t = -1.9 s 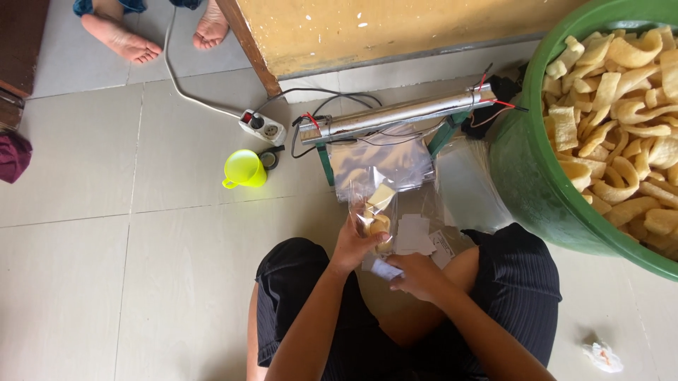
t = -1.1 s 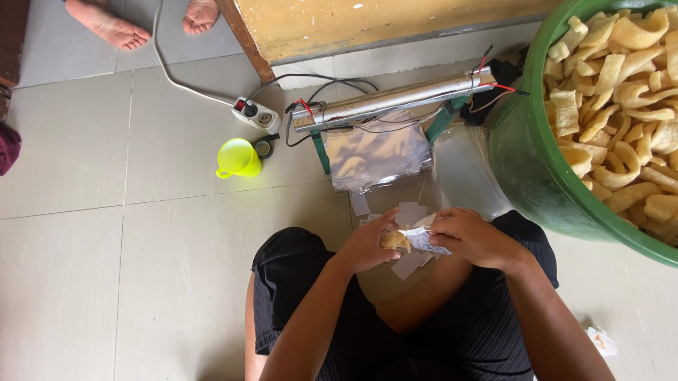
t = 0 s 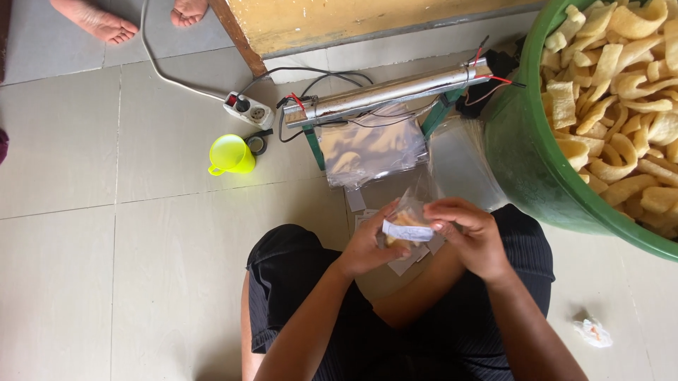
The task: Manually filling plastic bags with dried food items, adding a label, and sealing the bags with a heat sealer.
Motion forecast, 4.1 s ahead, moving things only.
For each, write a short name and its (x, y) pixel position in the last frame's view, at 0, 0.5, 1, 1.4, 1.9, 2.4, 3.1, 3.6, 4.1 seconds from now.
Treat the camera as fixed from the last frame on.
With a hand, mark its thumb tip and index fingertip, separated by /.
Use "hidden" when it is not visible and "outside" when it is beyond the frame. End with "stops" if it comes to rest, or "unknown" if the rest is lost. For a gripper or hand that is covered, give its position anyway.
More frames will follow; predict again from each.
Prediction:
clear plastic bag of crackers: (407, 224) (416, 248) (423, 242) (416, 239) (437, 258) (418, 241) (392, 205) (374, 160) (367, 158)
white printed paper label: (407, 231) (414, 256) (423, 248) (420, 243) (426, 272) (410, 247) (392, 207) (376, 160) (369, 158)
left hand: (410, 258)/(398, 204) (398, 260)/(394, 249) (402, 255)/(395, 255) (407, 248)/(403, 239) (404, 268)/(400, 268) (391, 251)/(402, 237) (366, 190)/(363, 193) (337, 142)/(338, 141) (330, 139)/(329, 138)
right hand: (433, 226)/(428, 208) (445, 258)/(445, 250) (458, 248)/(460, 252) (457, 247)/(458, 246) (483, 260)/(489, 265) (451, 244)/(440, 234) (426, 177)/(429, 186) (406, 121)/(409, 133) (398, 115)/(402, 125)

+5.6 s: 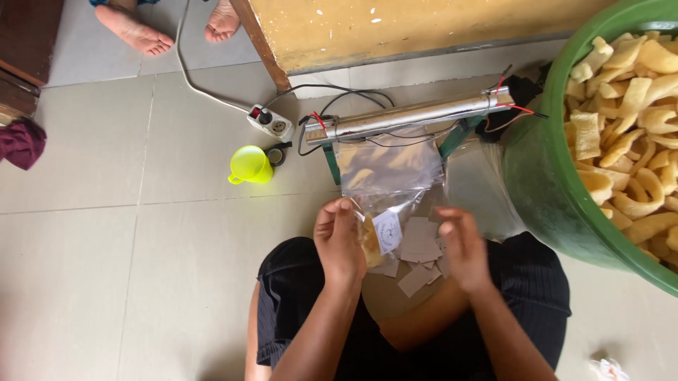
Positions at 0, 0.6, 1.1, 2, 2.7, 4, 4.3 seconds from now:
clear plastic bag of crackers: (381, 228) (383, 247) (392, 223) (407, 241) (405, 242) (398, 227) (400, 235)
white printed paper label: (387, 230) (378, 237) (383, 217) (375, 238) hidden (376, 237) (376, 242)
left hand: (348, 202)/(351, 207) (385, 235)/(376, 214) (347, 217)/(360, 214) (357, 224)/(363, 211) (364, 223)/(372, 238) (370, 231)/(345, 203) (360, 223)/(347, 198)
right hand: (446, 223)/(442, 211) (415, 248)/(396, 237) (404, 243)/(414, 221) (458, 226)/(437, 221) (451, 223)/(433, 223) (473, 226)/(455, 209) (434, 229)/(425, 218)

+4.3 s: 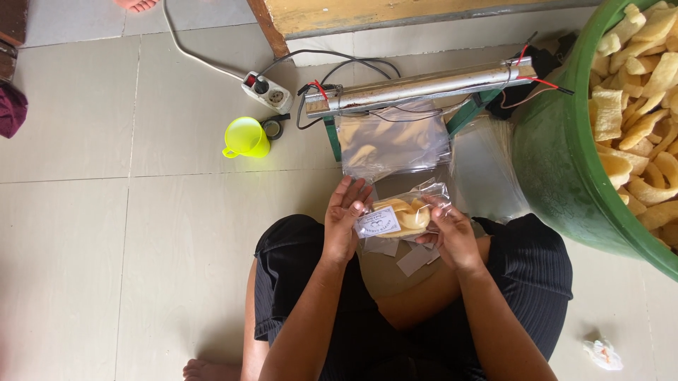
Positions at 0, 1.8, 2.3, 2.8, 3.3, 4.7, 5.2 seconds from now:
clear plastic bag: hidden hidden hidden (407, 145) (410, 220) (378, 215) (402, 229)
left hand: (361, 202)/(347, 176) (338, 193)/(368, 189) (407, 171)/(408, 163) (398, 150)/(395, 153) (391, 203)/(406, 216) (365, 192)/(368, 188) (404, 227)/(397, 216)
right hand: (438, 209)/(428, 197) outside (406, 242)/(399, 227) (407, 238)/(402, 225) (422, 219)/(430, 186) (392, 260)/(382, 265) (413, 234)/(408, 222)

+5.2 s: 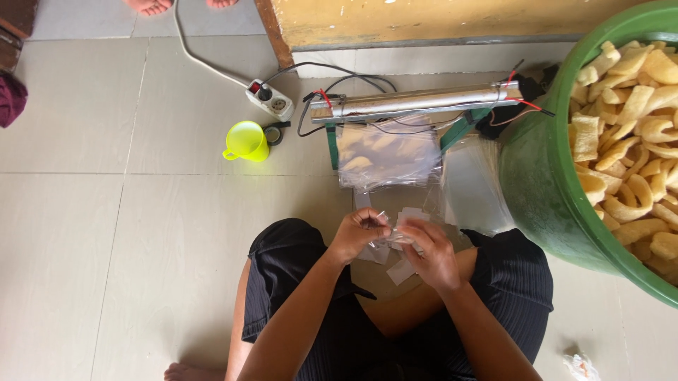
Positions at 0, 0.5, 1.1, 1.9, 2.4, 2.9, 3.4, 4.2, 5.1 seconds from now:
handful of curled crackers: hidden hidden hidden hidden hidden outside (549, 151) (401, 222) (399, 235)
left hand: (393, 234)/(387, 223) (401, 233)/(394, 223) (391, 225)/(389, 224) (388, 222)/(385, 221) (386, 226)/(383, 225) (385, 222)/(382, 220) (382, 229)/(385, 224) (391, 237)/(389, 236) (394, 235)/(395, 236)
right hand: (402, 241)/(397, 228) (410, 232)/(414, 241) (570, 156)/(566, 173) (645, 103)/(653, 80) (645, 120)/(647, 87) (675, 124)/(668, 125) (552, 172)/(546, 151) (409, 242)/(405, 203) (399, 252)/(398, 241)

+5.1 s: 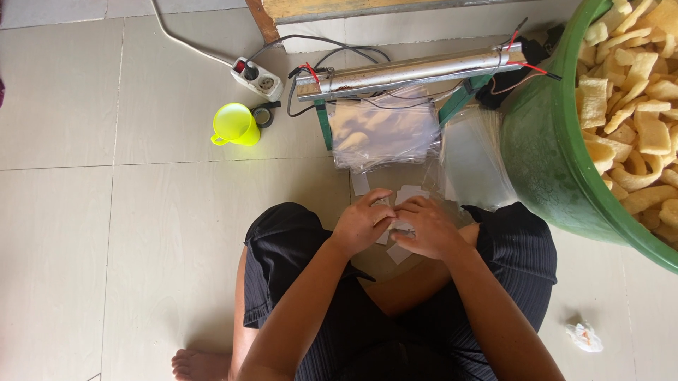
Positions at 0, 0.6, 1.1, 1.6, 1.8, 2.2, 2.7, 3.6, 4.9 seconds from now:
clear plastic bag: (396, 222) (400, 221) (385, 200) (391, 196) (390, 198) (402, 204) (397, 204) (395, 215) (399, 209)
handful of curled crackers: (395, 218) (394, 228) (388, 203) (394, 205) (393, 206) (396, 212) (390, 212) (392, 232) (393, 222)
flat rectangular cracker: (593, 102) (593, 102) (593, 102) (631, 83) outside (455, 172) (402, 205) (398, 220) (402, 215)
left hand: (390, 218)/(391, 219) (396, 249)/(398, 208) (385, 230)/(379, 186) (386, 231)/(390, 194) (384, 231)/(388, 197) (391, 234)/(390, 192) (391, 227)/(393, 193) (395, 231)/(398, 206) (399, 243)/(395, 205)
right hand: (396, 234)/(395, 223) (421, 220)/(412, 212) (587, 116)/(618, 76) (640, 104)/(655, 95) outside (478, 167)/(472, 156) (420, 198)/(427, 194) (401, 193)/(410, 190) (407, 194)/(410, 196)

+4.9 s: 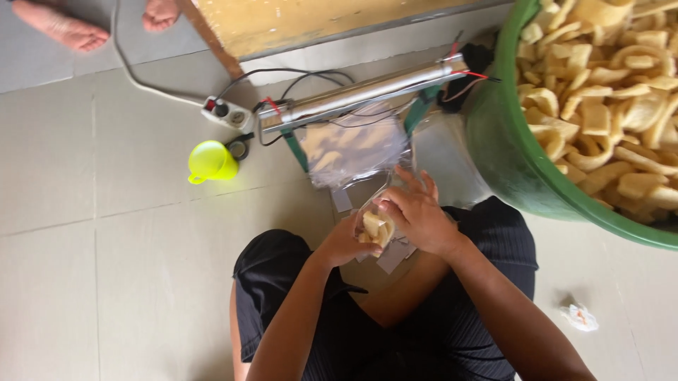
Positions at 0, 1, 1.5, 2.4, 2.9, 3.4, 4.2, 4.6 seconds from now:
clear plastic bag: (377, 220) (343, 189) (352, 191) (381, 212) (386, 229) (343, 182) (322, 177) (320, 176)
handful of curled crackers: (373, 233) (348, 203) (353, 204) (376, 224) (379, 239) (339, 197) (325, 195) (323, 194)
flat rectangular cracker: (378, 226) (368, 208) (371, 210) (386, 218) (390, 234) hidden hidden hidden
small cracker piece: hidden hidden hidden (573, 141) (403, 213) (342, 171) (314, 170) (312, 169)
left hand: (382, 253)/(375, 216) (355, 224)/(356, 204) (364, 232)/(361, 200) (377, 248)/(377, 202) (378, 258)/(381, 220) (361, 210)/(342, 183) (346, 204)/(323, 187) (345, 204)/(323, 187)
right hand: (381, 205)/(385, 207) (577, 119)/(593, 95) (565, 129)/(578, 106) (566, 117)/(582, 111) (410, 212)/(404, 208) (595, 151)/(624, 151) (388, 236)/(382, 216) (394, 208)/(392, 206)

